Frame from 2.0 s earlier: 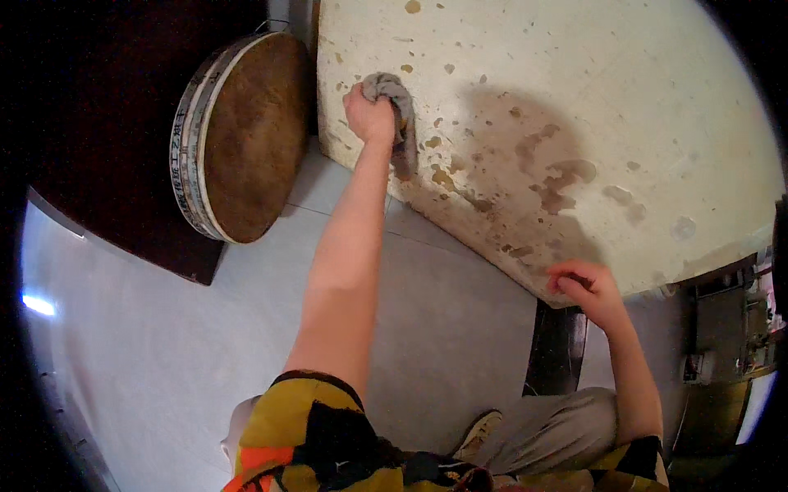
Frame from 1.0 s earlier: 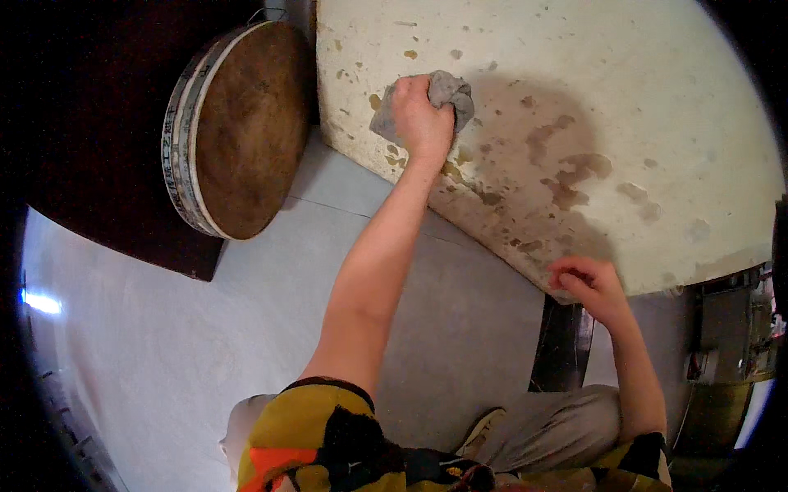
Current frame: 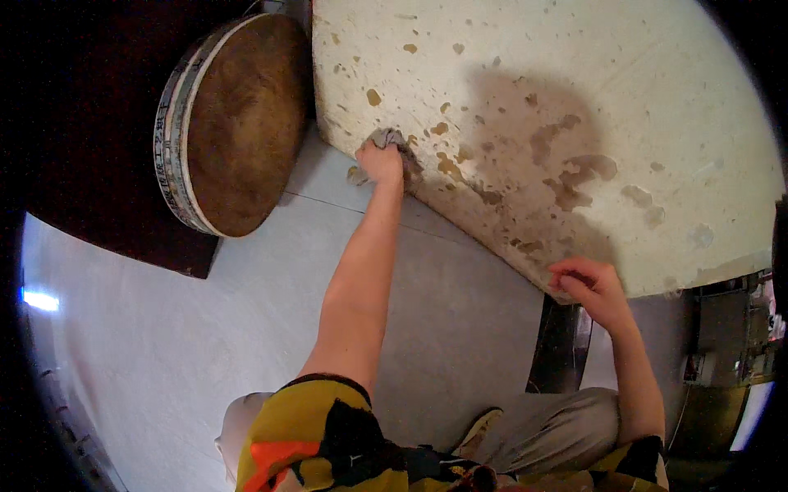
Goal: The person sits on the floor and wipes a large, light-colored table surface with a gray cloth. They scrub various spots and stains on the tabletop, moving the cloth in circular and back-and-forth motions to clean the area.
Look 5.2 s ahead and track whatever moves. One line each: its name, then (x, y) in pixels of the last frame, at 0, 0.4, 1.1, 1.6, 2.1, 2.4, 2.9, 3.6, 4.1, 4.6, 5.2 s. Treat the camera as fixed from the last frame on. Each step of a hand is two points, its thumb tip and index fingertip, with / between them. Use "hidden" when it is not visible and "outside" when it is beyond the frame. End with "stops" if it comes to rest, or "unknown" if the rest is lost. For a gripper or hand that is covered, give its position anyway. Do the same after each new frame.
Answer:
gray cloth: (389, 143) (381, 141) (389, 145) (401, 140) (476, 201) (548, 238) (607, 239) (506, 195) (532, 156) (531, 131) (519, 140)
left hand: (396, 145)/(379, 135) (390, 141)/(367, 127) (411, 151)/(387, 130) (406, 144)/(381, 123) (437, 146)/(456, 137) (533, 189)/(544, 174) (609, 249)/(603, 196) (503, 214)/(520, 206) (503, 173)/(531, 153) (502, 148)/(526, 116) (495, 162)/(516, 129)
right hand: (567, 278)/(558, 269) (558, 275)/(549, 265) (557, 276)/(549, 266) (561, 279)/(552, 268) (565, 272)/(562, 236) (578, 269)/(553, 245) (622, 247)/(614, 219) (601, 264)/(599, 220) (600, 265)/(594, 228) (586, 265)/(578, 235) (576, 268)/(569, 241)

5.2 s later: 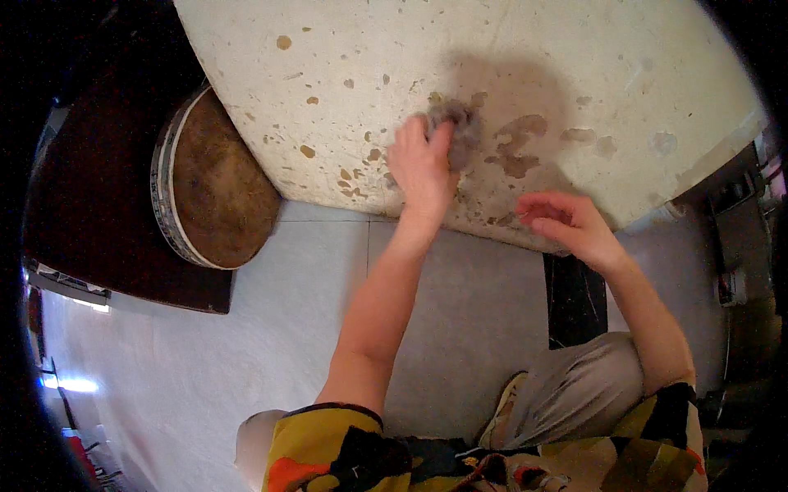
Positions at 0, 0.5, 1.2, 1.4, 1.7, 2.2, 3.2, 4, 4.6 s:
gray cloth: (452, 129) (454, 96) (439, 123) (378, 157) (405, 150) (389, 146) (369, 128) (401, 141) (379, 158)
left hand: (438, 155)/(445, 121) (440, 131)/(441, 91) (435, 153)/(423, 123) (391, 163)/(366, 148) (419, 160)/(392, 145) (405, 155)/(382, 143) (385, 133)/(361, 122) (405, 149)/(378, 139) (392, 160)/(367, 153)
right hand: (535, 221)/(523, 200) (539, 223)/(524, 203) (524, 233)/(511, 214) (520, 235)/(510, 215) (524, 238)/(510, 217) stops

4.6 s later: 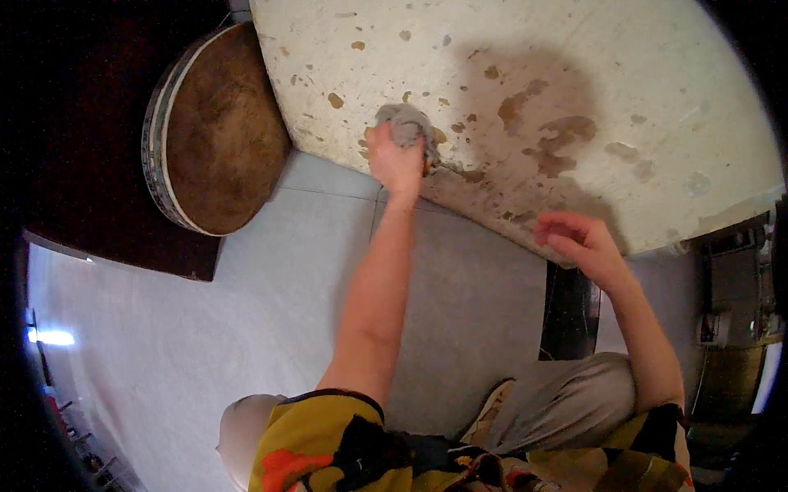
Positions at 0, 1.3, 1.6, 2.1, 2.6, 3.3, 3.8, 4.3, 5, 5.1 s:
gray cloth: (408, 128) (423, 123) (385, 138) (393, 117) (429, 126) (390, 110) (413, 107) (405, 102) (500, 116) (482, 137)
left hand: (421, 132)/(395, 120) (431, 129)/(403, 120) (399, 136)/(372, 128) (403, 114)/(373, 108) (429, 122)/(406, 103) (397, 105)/(372, 96) (424, 110)/(404, 92) (409, 94)/(383, 83) (501, 130)/(487, 101) (486, 146)/(469, 122)

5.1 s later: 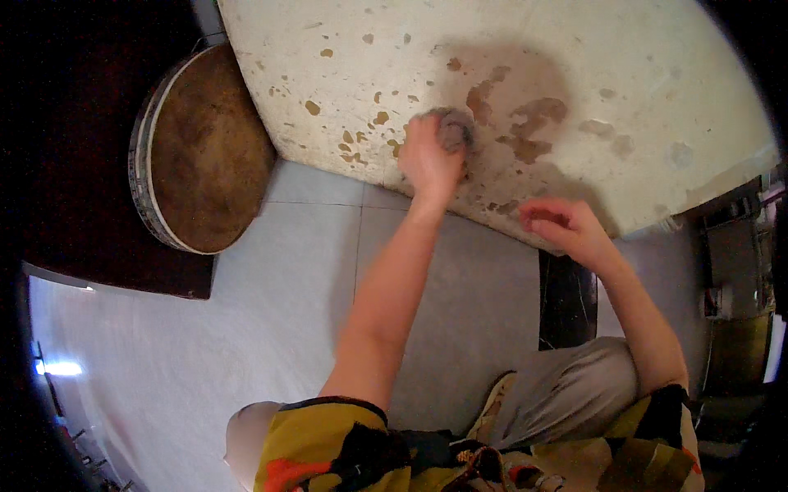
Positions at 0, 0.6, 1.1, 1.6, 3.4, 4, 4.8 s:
gray cloth: (452, 130) (427, 146) (427, 151) (435, 135) (522, 202) (461, 149) (384, 167)
left hand: (457, 139)/(438, 117) (431, 138)/(408, 129) (429, 144)/(403, 135) (447, 144)/(427, 126) (528, 219)/(536, 201) (468, 169)/(447, 144) (401, 159)/(372, 159)
right hand: (535, 224)/(523, 209) (535, 224)/(523, 210) (536, 225)/(525, 210) (538, 225)/(528, 212) (572, 199)/(561, 188) (593, 190)/(583, 177) (621, 186)/(611, 173)

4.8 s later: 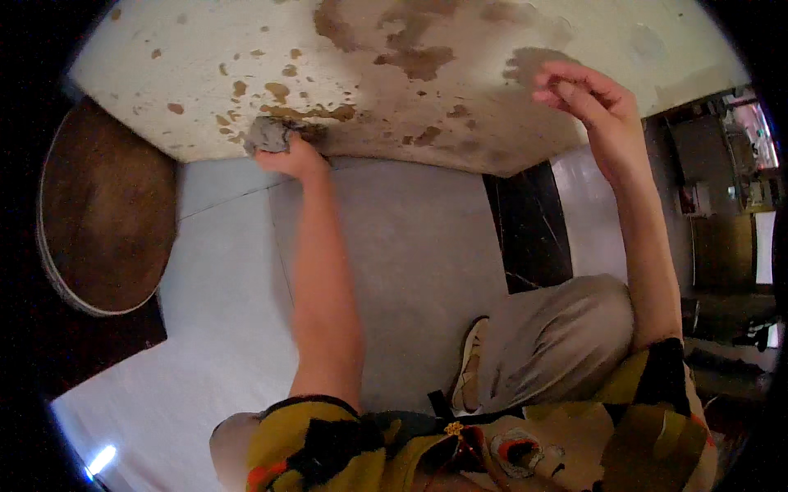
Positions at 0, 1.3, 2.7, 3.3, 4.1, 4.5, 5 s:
gray cloth: (271, 135) (568, 69) (508, 107) (581, 70) (527, 95) (500, 69) (594, 77)
left hand: (285, 120)/(257, 132) (593, 99)/(603, 83) (483, 92)/(482, 47) unknown
right hand: (563, 81)/(545, 67) (688, 55)/(671, 13) (544, 100)/(504, 73) (575, 90)/(589, 57) (542, 121)/(520, 92) (520, 86)/(508, 58) (598, 90)/(623, 63)

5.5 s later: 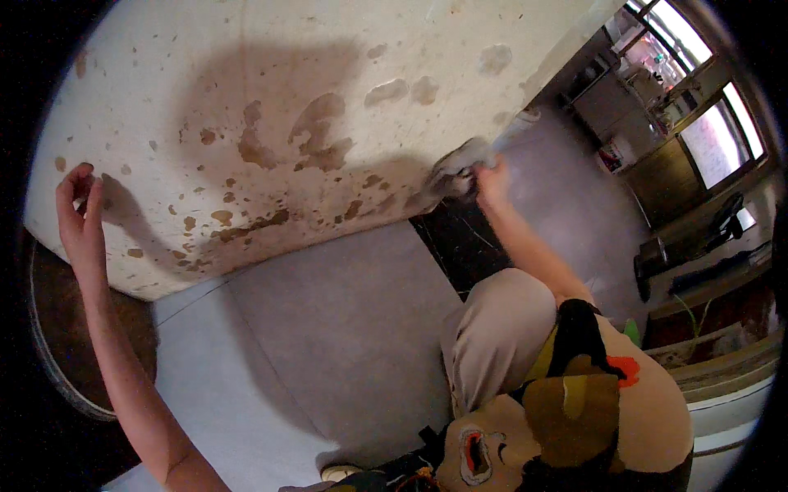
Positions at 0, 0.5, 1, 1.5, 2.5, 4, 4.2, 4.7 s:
gray cloth: (457, 172) (442, 183) (464, 122) (445, 120) (392, 145) (354, 142) (389, 42) (365, 54)
left hand: (94, 178)/(86, 163) (94, 179)/(86, 167) (96, 184)/(85, 168) (98, 187)/(89, 167) (100, 182)/(90, 163) (109, 183)/(100, 156) (107, 199)/(97, 166) (105, 179)/(99, 148)
right hand: (471, 161)/(482, 149) (452, 174)/(466, 166) (479, 118)/(505, 98) (459, 118)/(475, 92) (415, 146)/(412, 123) (371, 144)/(326, 142) (441, 50)/outside (414, 47)/(373, 4)

